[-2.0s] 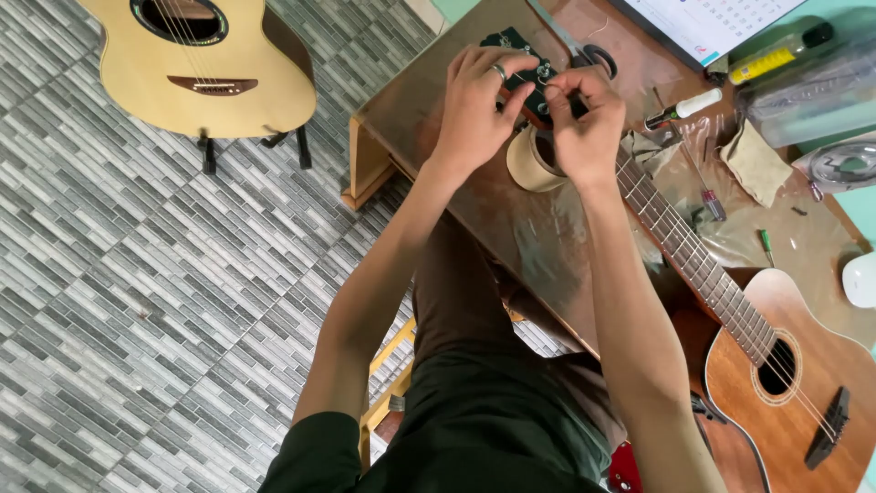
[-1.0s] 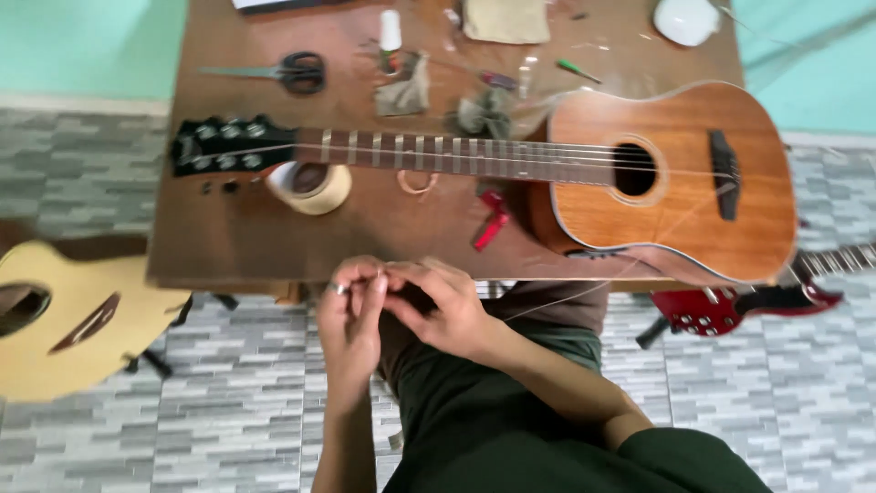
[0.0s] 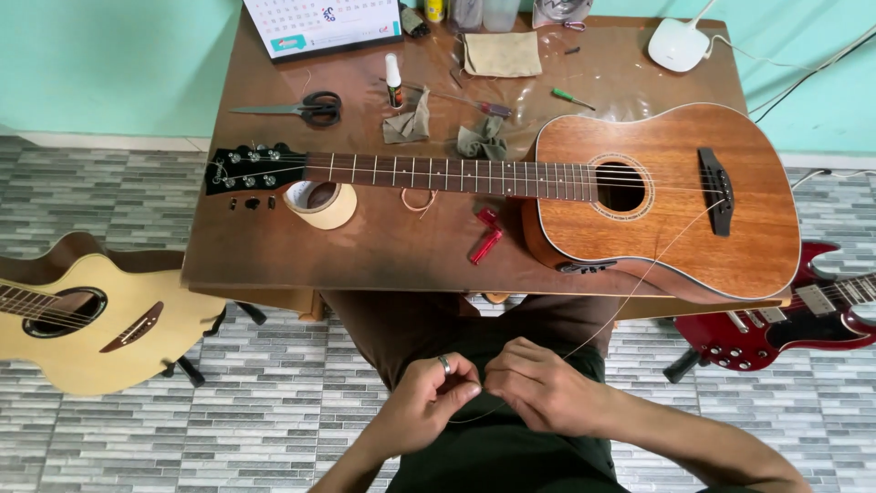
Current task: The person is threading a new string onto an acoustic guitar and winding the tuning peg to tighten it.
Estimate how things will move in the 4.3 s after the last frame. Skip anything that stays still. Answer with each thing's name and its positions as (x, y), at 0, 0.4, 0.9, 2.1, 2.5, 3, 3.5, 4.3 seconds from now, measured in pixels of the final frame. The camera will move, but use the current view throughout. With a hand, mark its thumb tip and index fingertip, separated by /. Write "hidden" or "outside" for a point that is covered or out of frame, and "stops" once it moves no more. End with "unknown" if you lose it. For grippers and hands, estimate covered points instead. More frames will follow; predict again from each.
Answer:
new guitar string: (619, 308) (594, 294) (583, 295) (586, 315) (575, 301) (565, 284) (556, 281) (559, 273)
left hand: (478, 386)/(475, 394) (471, 338)/(467, 338) (473, 345)/(468, 345) (459, 334)/(458, 334) (473, 343)/(463, 348) (480, 354)/(477, 357) (466, 352)/(480, 367) (478, 336)/(485, 352)
right hand: (496, 391)/(489, 388) (502, 350)/(506, 324) (497, 343)/(500, 339) (470, 329)/(468, 321) (475, 339)/(477, 331) (507, 371)/(502, 370) (512, 368)/(522, 368) (519, 347)/(524, 350)

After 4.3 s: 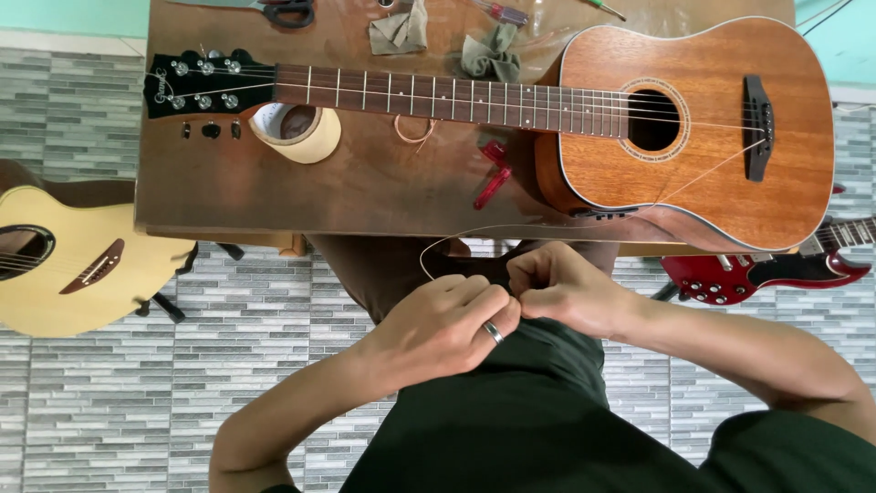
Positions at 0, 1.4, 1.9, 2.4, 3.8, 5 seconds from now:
new guitar string: (589, 227) (596, 242) (603, 231) (637, 254) (607, 249) (432, 125)
left hand: (495, 301)/(501, 318) (508, 320)/(522, 325) (498, 288)/(511, 294) (494, 278)/(493, 276) (462, 294)/(466, 288) (163, 107)/(164, 94)
right hand: (532, 306)/(539, 310) (522, 321)/(533, 328) (523, 277)/(535, 285) (508, 280)/(511, 264) (483, 310)/(485, 283) (219, 84)/(218, 86)

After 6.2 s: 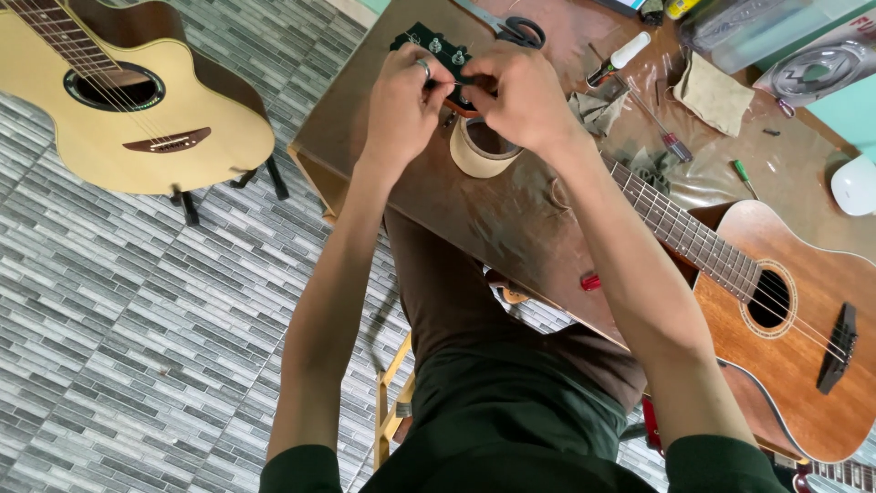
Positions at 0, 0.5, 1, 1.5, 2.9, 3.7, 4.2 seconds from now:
new guitar string: (657, 229) (640, 217) (638, 216) (709, 282) (542, 139) (605, 203) (609, 214)
left hand: (447, 84)/(449, 89) (428, 84)/(432, 76) (433, 89)/(439, 83) (432, 85)/(439, 84) (432, 84)/(437, 85) (431, 83)/(429, 79) (426, 85)/(428, 84)

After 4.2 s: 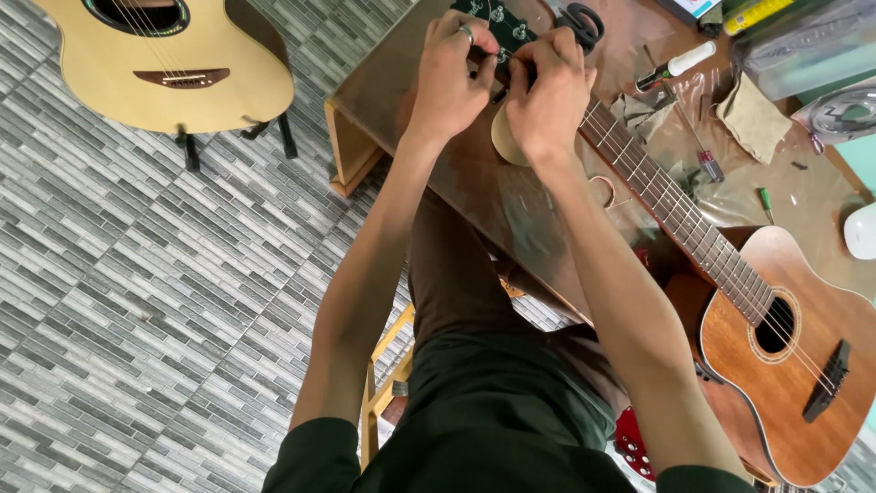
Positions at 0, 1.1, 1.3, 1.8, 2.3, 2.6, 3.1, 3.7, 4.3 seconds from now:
new guitar string: (657, 219) (671, 221) (670, 219) (670, 221) (669, 222) (672, 223) (678, 225) (679, 231) (695, 238)
left hand: (489, 56)/(493, 55) (485, 53)/(486, 49) (487, 52)/(489, 53) (489, 55)/(492, 51) (494, 55)/(489, 49) (493, 54)/(490, 49) (490, 53)/(490, 49) (487, 54)/(484, 51) (510, 74)/(500, 74)
right hand: (521, 66)/(518, 64) (516, 61)/(520, 62) (517, 61)/(519, 63) (518, 60)/(518, 63) (517, 59)/(517, 64) (515, 62)/(517, 65) (518, 60)/(516, 65) (519, 67)/(519, 65) (536, 80)/(538, 82)

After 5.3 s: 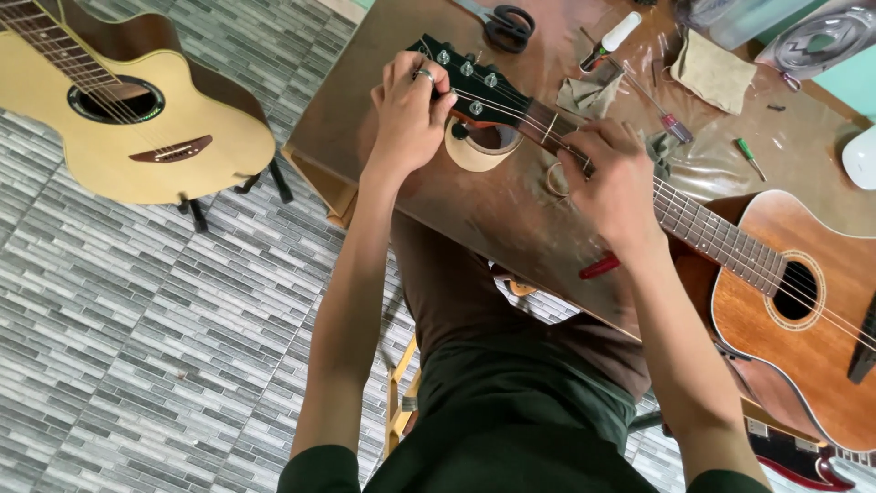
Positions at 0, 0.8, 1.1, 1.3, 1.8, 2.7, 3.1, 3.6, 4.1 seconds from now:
left hand: (448, 99)/(439, 95) (446, 98)/(440, 95) (447, 99)/(441, 95) (446, 98)/(442, 96) (430, 93)/(429, 89) (452, 91)/(454, 83) (418, 101)/(420, 91) (434, 121)/(437, 130) (442, 125)/(438, 120)
right hand: (568, 149)/(564, 141) (564, 155)/(537, 123) (568, 156)/(536, 122) (570, 157)/(535, 122) (571, 156)/(535, 128) (528, 139)/(516, 111) (511, 112)/(514, 109) stops

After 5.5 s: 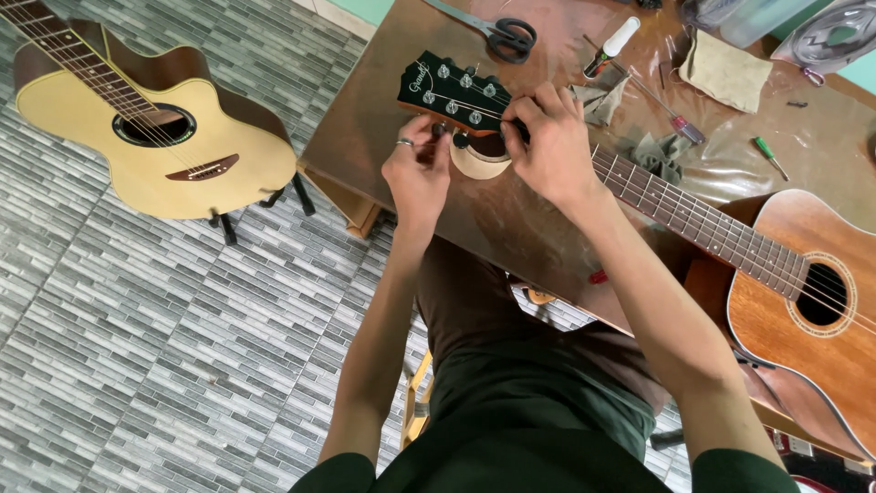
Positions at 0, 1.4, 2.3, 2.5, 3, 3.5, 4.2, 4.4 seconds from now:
new guitar string: (673, 223) (711, 232) (681, 236) (662, 231) (656, 220) (671, 226) (684, 228) (682, 233)
left hand: (448, 136)/(429, 119) (446, 138)/(440, 124) (441, 142)/(431, 138) (443, 143)/(437, 136) (441, 139)/(436, 137) (447, 114)/(451, 102) (457, 108)/(457, 108) (458, 108)/(454, 110)
right hand: (509, 125)/(510, 121) (584, 191)/(585, 161) (811, 336)/(865, 321) (817, 333)/(852, 321) (860, 323)/(862, 314) (732, 230)/(719, 222) (522, 131)/(527, 136) (519, 132)/(524, 139)

